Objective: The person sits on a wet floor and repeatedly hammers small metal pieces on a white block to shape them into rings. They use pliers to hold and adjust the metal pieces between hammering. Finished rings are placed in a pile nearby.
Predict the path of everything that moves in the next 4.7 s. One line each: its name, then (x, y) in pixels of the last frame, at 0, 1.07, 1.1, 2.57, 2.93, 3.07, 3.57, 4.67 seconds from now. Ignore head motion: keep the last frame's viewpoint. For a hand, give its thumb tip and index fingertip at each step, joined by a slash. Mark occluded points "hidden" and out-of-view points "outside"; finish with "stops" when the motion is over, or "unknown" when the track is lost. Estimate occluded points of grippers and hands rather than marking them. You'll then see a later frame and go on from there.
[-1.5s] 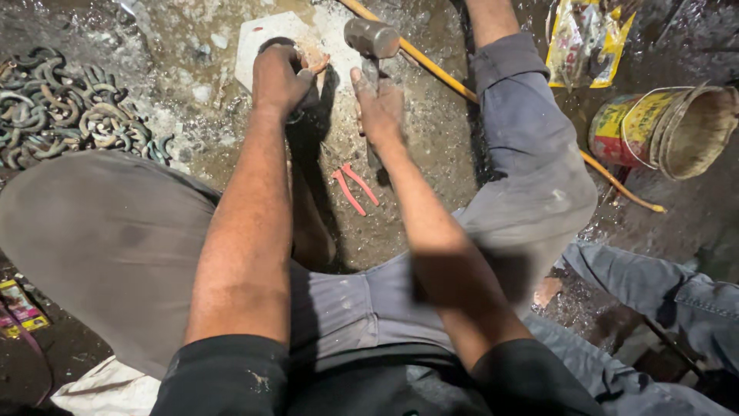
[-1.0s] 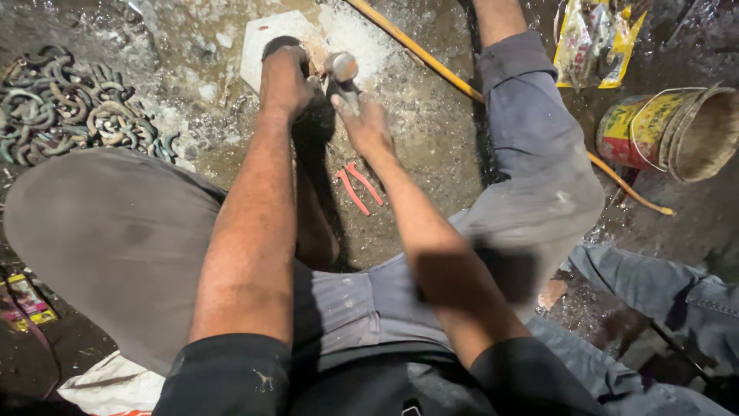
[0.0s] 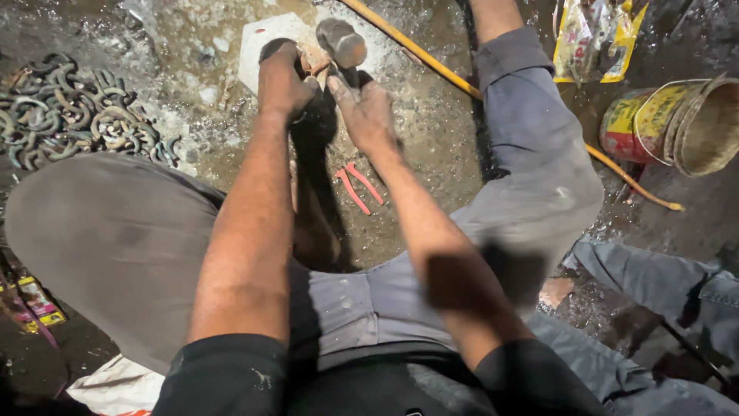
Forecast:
small steel sledge hammer: (345, 58) (368, 72) (372, 71) (312, 78) (321, 77) (333, 91) (359, 125) hidden
red-handled pliers: (353, 180) (353, 180) (353, 180) (353, 180) (353, 180) (353, 180) (353, 180) (369, 116)
small copper piece: (318, 68) (315, 66) (316, 65) hidden hidden hidden outside outside
right hand: (335, 90)/(343, 101) (350, 95)/(357, 110) (353, 94)/(361, 109) (301, 92)/(301, 85) (308, 88)/(309, 75) (318, 76)/(323, 69) (372, 94)/(386, 82) (360, 121)/(364, 111)

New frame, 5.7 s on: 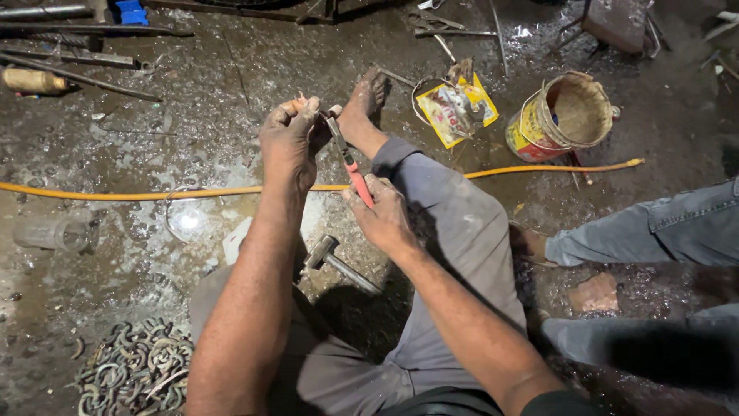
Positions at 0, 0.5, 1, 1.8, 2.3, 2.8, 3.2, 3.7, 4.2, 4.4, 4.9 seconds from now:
red-handled pliers: (352, 169) (353, 171) (353, 172) (348, 178) (329, 190) (359, 220) (354, 219) (352, 223) (336, 226) (349, 219) (342, 241)
small copper piece: (303, 103) (305, 104) (307, 105) (312, 104) (298, 124) (235, 93) (245, 93) (310, 160) (272, 172) (255, 177) (209, 191)
left hand: (313, 102)/(311, 103) (316, 104)/(312, 105) (318, 107)/(312, 108) (324, 111)/(324, 115) (286, 114)/(294, 111) (220, 92)/(248, 96) (251, 98)/(262, 106) (326, 172)/(325, 170) (210, 228)/(210, 227) (96, 360)/(83, 367) (217, 211)/(212, 190)
right hand: (348, 195)/(355, 181) (347, 198)/(353, 179) (348, 197)/(353, 183) (344, 206)/(351, 186) (324, 223)/(328, 200) (356, 250)/(366, 256) (351, 247)/(360, 251) (349, 246)/(351, 251) (339, 251)/(341, 253) (346, 244)/(350, 250) (345, 261)/(353, 262)

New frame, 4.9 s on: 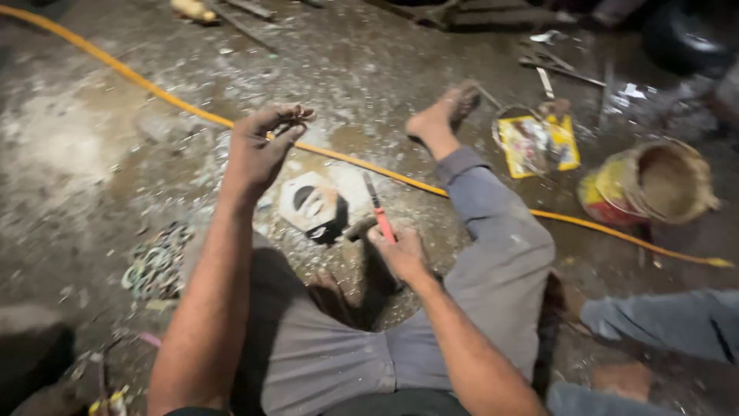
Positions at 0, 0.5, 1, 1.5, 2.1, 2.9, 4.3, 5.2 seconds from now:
small steel sledge hammer: (366, 231) (366, 231) (366, 231) (368, 238) (369, 244) (344, 210) (359, 186) (366, 259)
red-handled pliers: (380, 213) (387, 213) (385, 210) (366, 246) (368, 295) stops
small copper piece: (298, 117) (358, 132) (350, 130) (345, 149) (328, 211) (329, 210) (336, 206) (343, 190)
left hand: (297, 135)/(300, 117) (353, 146)/(361, 127) (349, 142)/(357, 138) (342, 157)/(343, 155) (322, 218)/(323, 213) (328, 216)/(328, 210) (330, 214)/(328, 210) (331, 195)/(334, 188)
right hand: (374, 232)/(381, 238) (379, 235)/(385, 229) (378, 232)/(382, 234) (366, 263)/(373, 260) (379, 265)/(383, 259) (346, 225)/(351, 226) (354, 209)/(361, 222) (350, 196)/(350, 187)

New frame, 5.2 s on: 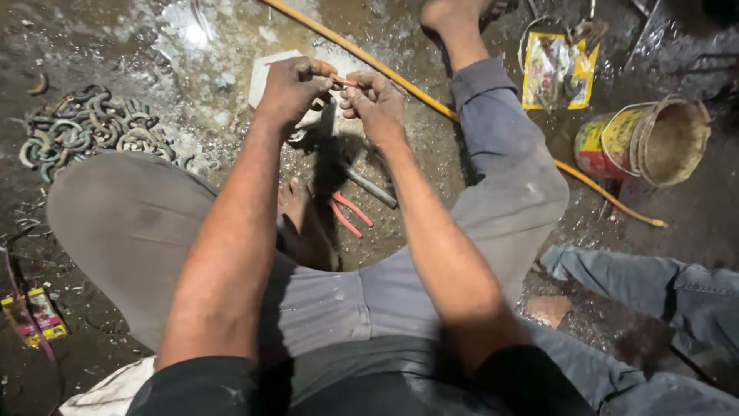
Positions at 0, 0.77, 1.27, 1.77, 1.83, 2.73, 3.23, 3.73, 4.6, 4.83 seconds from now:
red-handled pliers: (344, 208) (344, 208) (344, 208) (344, 208) (344, 208) (344, 208) (344, 208) (339, 225) (414, 129) (428, 113)
small copper piece: (343, 81) hidden hidden (325, 70) (353, 58) (411, 60) (400, 67) (396, 38) outside (406, 3)
right hand: (351, 90)/(352, 78) (315, 102)/(306, 94) (315, 113)/(314, 94) (340, 90)/(343, 82) (361, 85)/(365, 77) (417, 90)/(420, 82) (406, 89)/(407, 89) (333, 226)/(338, 230) (389, 147)/(388, 145) (399, 134)/(399, 122)

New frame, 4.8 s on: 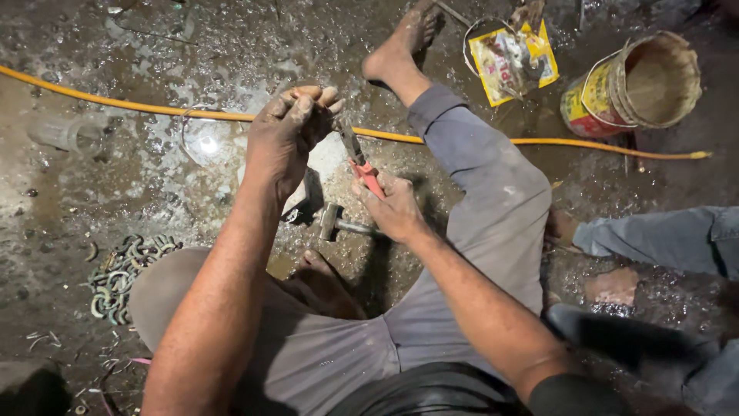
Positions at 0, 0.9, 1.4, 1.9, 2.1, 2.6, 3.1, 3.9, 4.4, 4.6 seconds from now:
red-handled pliers: (363, 170) (380, 158) (382, 167) (378, 168) (379, 174) (375, 168) (403, 157) (378, 174) (371, 176) (367, 177)
small copper piece: (303, 94) (339, 116) (347, 127) (338, 126) (338, 132) (340, 124) (343, 114) (344, 125) (330, 124) (327, 126)
left hand: (305, 99)/(315, 92) (332, 134)/(338, 117) (338, 134)/(342, 122) (332, 139)/(336, 132) (336, 142)/(336, 133) (335, 136)/(334, 130) (341, 125)/(334, 134) (335, 107)/(328, 132) (305, 98)/(326, 132) (301, 99)/(326, 133)
right hand: (359, 190)/(358, 178) (376, 181)/(379, 161) (379, 182)/(385, 168) (380, 186)/(381, 168) (380, 187)/(380, 168) (379, 191)/(382, 178) (387, 177)/(396, 181) (363, 203)/(370, 196) (360, 204)/(352, 199) (356, 201)/(350, 202)

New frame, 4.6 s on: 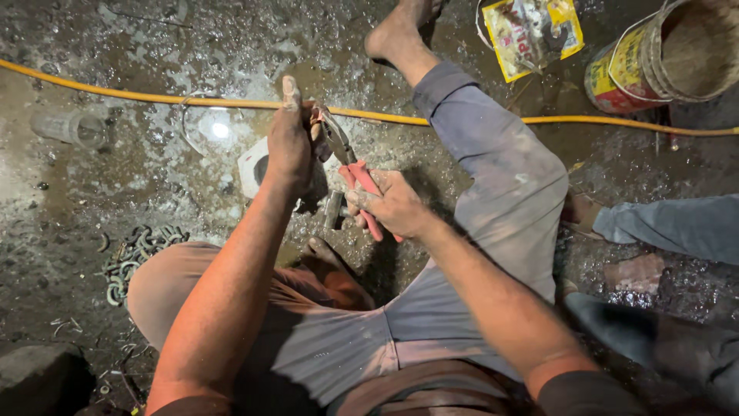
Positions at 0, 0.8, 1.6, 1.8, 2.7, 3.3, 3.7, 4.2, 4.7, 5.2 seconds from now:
red-handled pliers: (354, 172) (379, 170) (384, 160) (383, 158) (381, 157) (371, 167) (368, 181) (376, 186) (372, 175) (374, 172)
small copper piece: (316, 114) (320, 99) (322, 56) (325, 60) (348, 73) (335, 81) (331, 84) (327, 86) (323, 89) (329, 76)
left hand: (286, 88)/(316, 123) (303, 75)/(320, 80) (322, 67)/(347, 67) (326, 70)/(346, 68) (348, 87)/(357, 81) (342, 83)/(348, 92) (342, 90)/(348, 110) (347, 110)/(349, 122) (303, 68)/(338, 72) (329, 84)/(347, 78)
right hand: (351, 195)/(346, 195) (377, 190)/(365, 187) (373, 182)/(379, 170) (373, 181)/(382, 166) (375, 180)/(372, 176) (370, 184)/(362, 194) (377, 191)/(361, 202) (393, 198)/(377, 212) (370, 206)/(362, 196) (368, 202)/(365, 200)

